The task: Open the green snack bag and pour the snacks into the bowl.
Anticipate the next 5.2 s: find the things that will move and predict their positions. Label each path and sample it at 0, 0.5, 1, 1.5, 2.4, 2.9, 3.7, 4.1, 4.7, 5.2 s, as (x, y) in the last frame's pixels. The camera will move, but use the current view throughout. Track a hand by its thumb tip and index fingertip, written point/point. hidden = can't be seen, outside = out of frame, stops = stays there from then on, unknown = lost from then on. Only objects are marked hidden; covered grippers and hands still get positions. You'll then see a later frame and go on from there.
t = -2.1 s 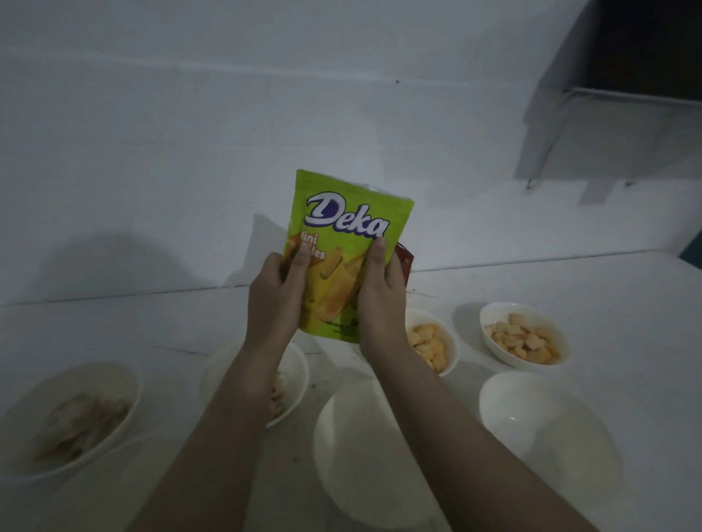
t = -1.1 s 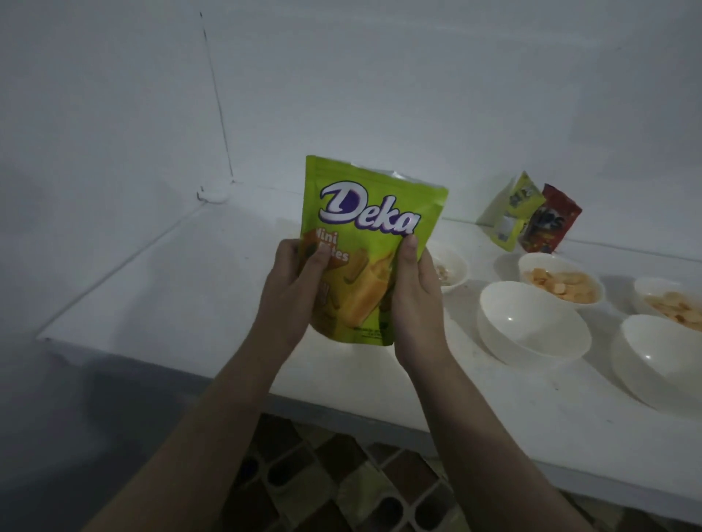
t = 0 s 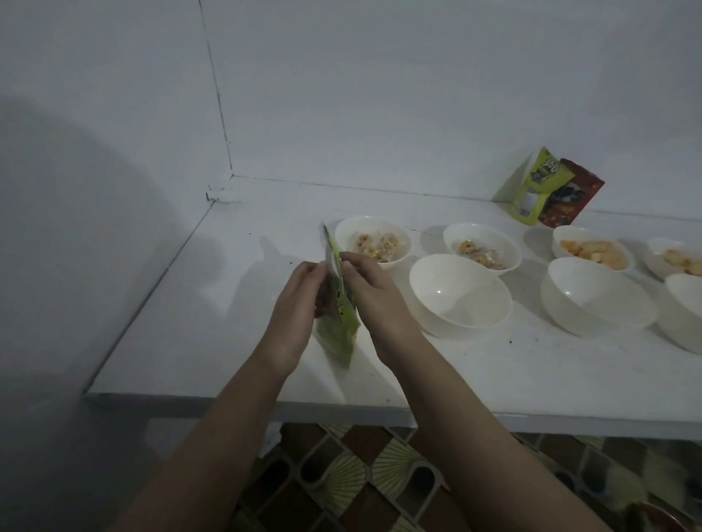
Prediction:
green Deka snack bag: (340, 298) (351, 294) (357, 298) (365, 301) (369, 309) (370, 291) (367, 263) (391, 256) (424, 241) (434, 241)
yellow wafer roll snacks: hidden hidden hidden hidden hidden hidden (363, 269) (390, 261) (436, 290) (478, 316)
left hand: (322, 264)/(331, 286) (346, 261)/(344, 280) (355, 268)/(347, 289) (367, 261)/(384, 287) (373, 265)/(388, 288) (359, 252)/(360, 280) (323, 267)/(334, 272) (334, 233)/(354, 238) (353, 208)/(367, 226) (379, 199)/(384, 213)
right hand: (344, 262)/(332, 256) (359, 267)/(349, 246) (365, 269)/(363, 288) (372, 262)/(367, 287) (387, 259)/(393, 282) (385, 285)/(389, 300) (408, 246)/(412, 265) (454, 246)/(455, 263) (497, 216)/(478, 215) (493, 243)/(487, 242)

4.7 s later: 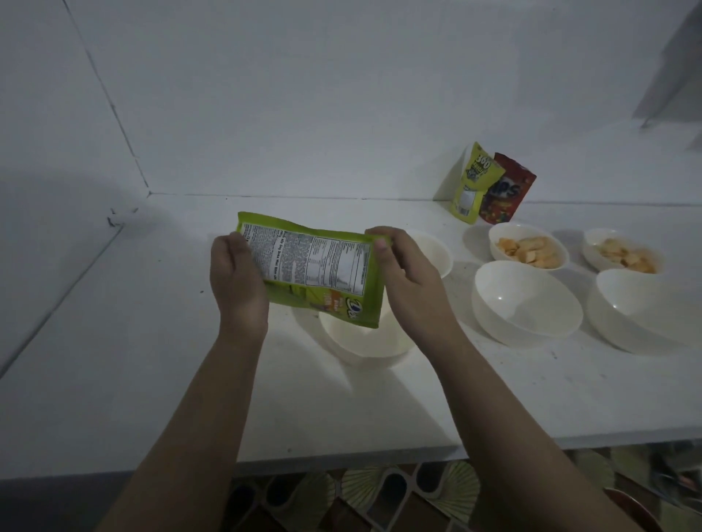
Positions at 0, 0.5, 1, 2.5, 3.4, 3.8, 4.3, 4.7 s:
green Deka snack bag: (310, 270) (322, 268) (326, 269) (352, 273) (383, 267) (382, 241) (368, 232) (665, 291)
yellow wafer roll snacks: (333, 323) (377, 350) (383, 340) (374, 337) stops
left hand: (232, 236)/(248, 257) (249, 227)/(260, 242) (259, 223)/(268, 241) (330, 235)/(296, 208) (369, 267)/(358, 246) (348, 267)/(350, 250) (331, 249)/(336, 236) (515, 310)/(510, 298)
right hand: (381, 239)/(364, 237) (392, 264)/(385, 263) (394, 272)/(387, 273) (388, 224)/(377, 228) (416, 245)/(411, 236) (421, 215)/(419, 203) (397, 289)/(404, 272) (633, 371)/(640, 357)

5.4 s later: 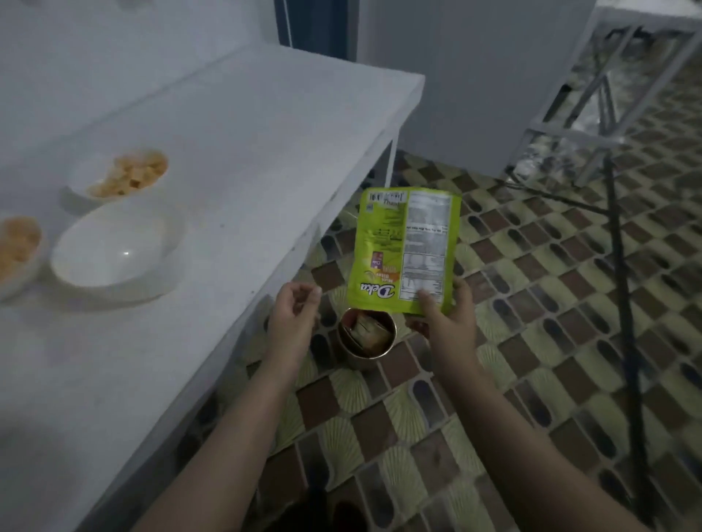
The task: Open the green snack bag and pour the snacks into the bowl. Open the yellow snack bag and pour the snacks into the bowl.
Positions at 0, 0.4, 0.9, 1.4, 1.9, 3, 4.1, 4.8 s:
green Deka snack bag: (404, 250) (384, 318) (370, 330) (383, 283) hidden hidden hidden hidden
yellow 360 Kuaci snack bag: outside outside outside outside outside outside outside (261, 124)
left hand: (316, 288)/(316, 291) (348, 301)/(350, 302) (341, 322)/(344, 321) (373, 251)/(380, 251) (141, 155)/(158, 154) outside outside (241, 117)/(233, 133)
right hand: (420, 286)/(435, 273) (402, 335)/(400, 335) (384, 335)/(378, 336) (405, 255)/(394, 258) (216, 126)/(202, 148) outside outside (269, 113)/(258, 100)

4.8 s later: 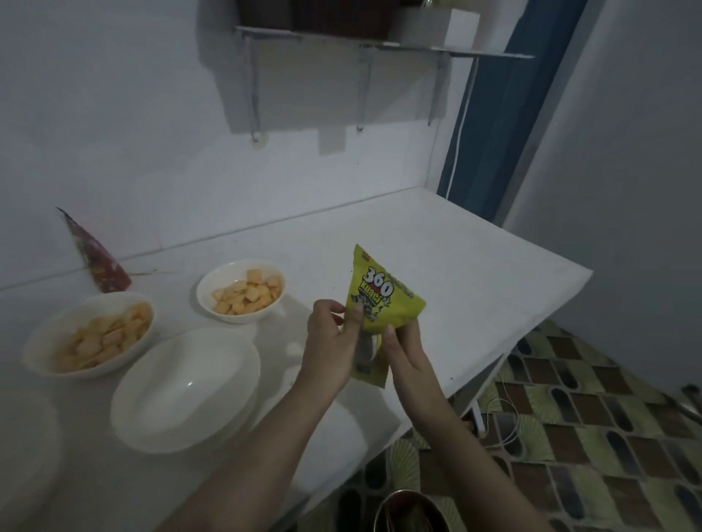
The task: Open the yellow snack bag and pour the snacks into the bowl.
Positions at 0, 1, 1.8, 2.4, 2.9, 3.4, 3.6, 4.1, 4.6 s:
yellow 360 Kuaci snack bag: (376, 314) (361, 340) (353, 340) (356, 339) (357, 336) (360, 338) (361, 337) (355, 328) (363, 294)
left hand: (358, 301)/(345, 308) (355, 323)/(358, 331) (348, 322)/(345, 338) (351, 317)/(339, 334) (347, 315)/(337, 338) (350, 324)/(348, 341) (348, 322)/(353, 344) (334, 312)/(328, 332) (319, 280)/(332, 298)
right hand: (386, 320)/(381, 298) (363, 330)/(354, 314) (353, 325)/(345, 337) (354, 324)/(360, 339) (352, 318)/(359, 337) (358, 313)/(360, 330) (357, 309)/(364, 328) (349, 319)/(360, 327) (388, 280)/(387, 296)

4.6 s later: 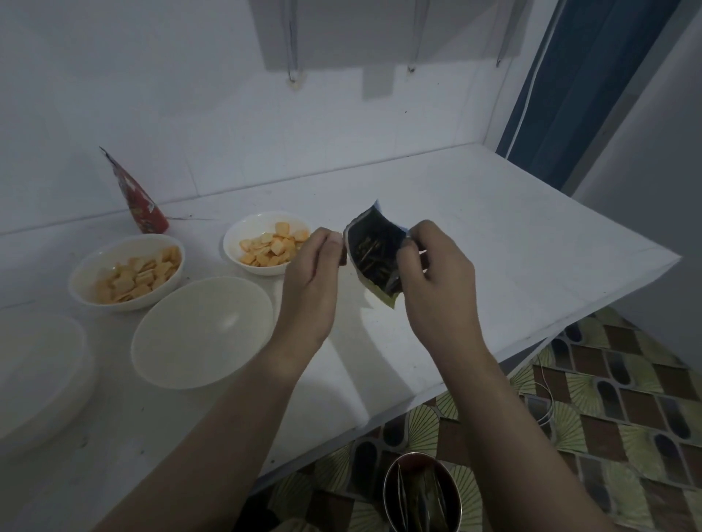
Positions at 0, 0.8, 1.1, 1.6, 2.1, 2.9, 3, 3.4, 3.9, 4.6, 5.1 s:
yellow 360 Kuaci snack bag: (375, 255) (347, 246) (237, 237) outside outside outside outside outside outside outside outside
dark sunflower seeds: (375, 261) (351, 237) (244, 240) outside outside outside outside outside outside outside outside
left hand: (334, 235)/(347, 257) (300, 223)/(323, 230) (202, 221)/(212, 228) outside outside outside outside outside outside outside outside
right hand: (412, 242)/(410, 260) (409, 230)/(398, 257) (268, 224)/(285, 264) outside outside outside outside outside outside outside outside

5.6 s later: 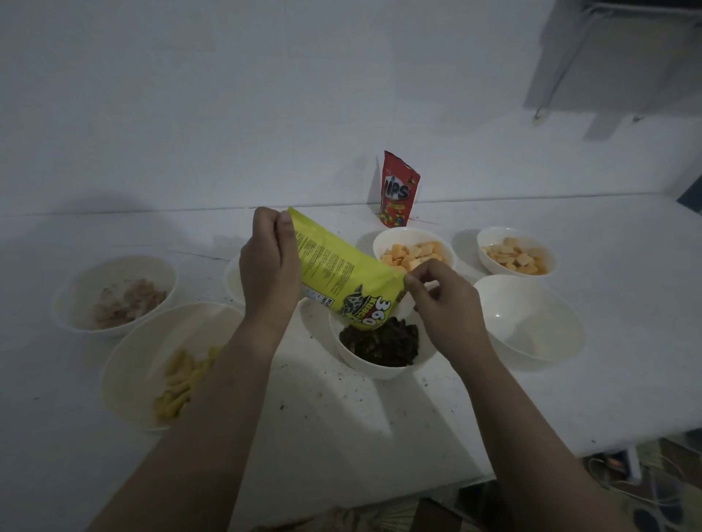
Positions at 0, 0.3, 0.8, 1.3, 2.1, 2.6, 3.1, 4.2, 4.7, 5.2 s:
yellow 360 Kuaci snack bag: (342, 270) (345, 272) (344, 279) (347, 284) (397, 278) (409, 273) (403, 266) outside outside outside
left hand: (280, 213)/(284, 234) (283, 215)/(286, 236) (289, 217)/(292, 237) (323, 218)/(323, 238) (392, 233)/(371, 219) (408, 243)/(391, 226) (393, 259)/(395, 241) (685, 347)/(689, 353) (665, 519)/(677, 529) (545, 509)/(548, 513)
right hand: (409, 277)/(409, 288) (411, 279)/(412, 290) (406, 287)/(404, 293) (349, 228)/(343, 239) (446, 238)/(421, 229) (447, 237)/(441, 235) (441, 226)/(435, 224) outside outside outside

